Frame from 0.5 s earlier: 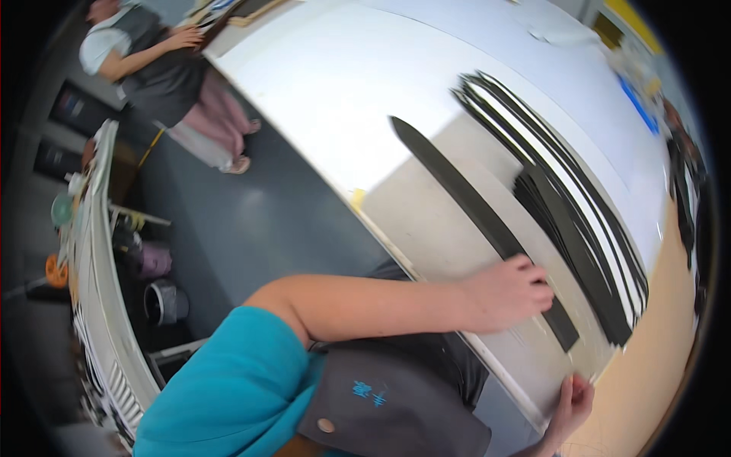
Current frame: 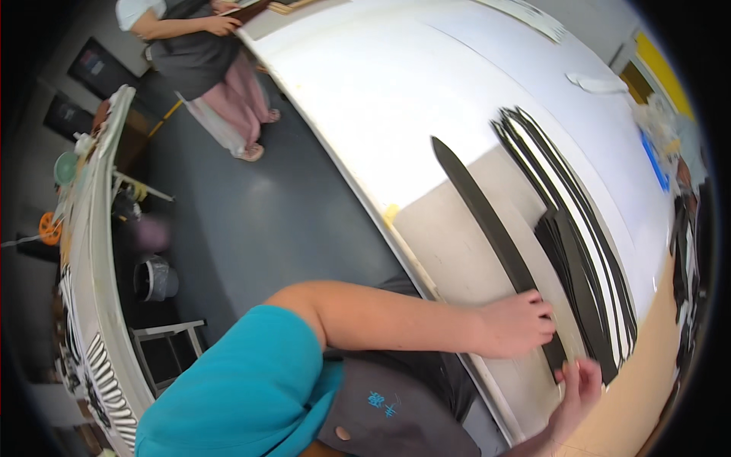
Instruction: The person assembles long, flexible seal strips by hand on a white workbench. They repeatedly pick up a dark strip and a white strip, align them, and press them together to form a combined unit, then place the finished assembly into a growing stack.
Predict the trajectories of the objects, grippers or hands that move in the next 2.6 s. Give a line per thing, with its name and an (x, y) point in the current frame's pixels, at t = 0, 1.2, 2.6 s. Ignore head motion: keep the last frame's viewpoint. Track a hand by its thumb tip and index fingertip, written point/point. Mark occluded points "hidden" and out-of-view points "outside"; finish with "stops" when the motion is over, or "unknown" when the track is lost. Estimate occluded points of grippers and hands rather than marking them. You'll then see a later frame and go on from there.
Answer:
right hand: (571, 363)/(573, 361) (560, 326)/(560, 331) (543, 344)/(546, 348)

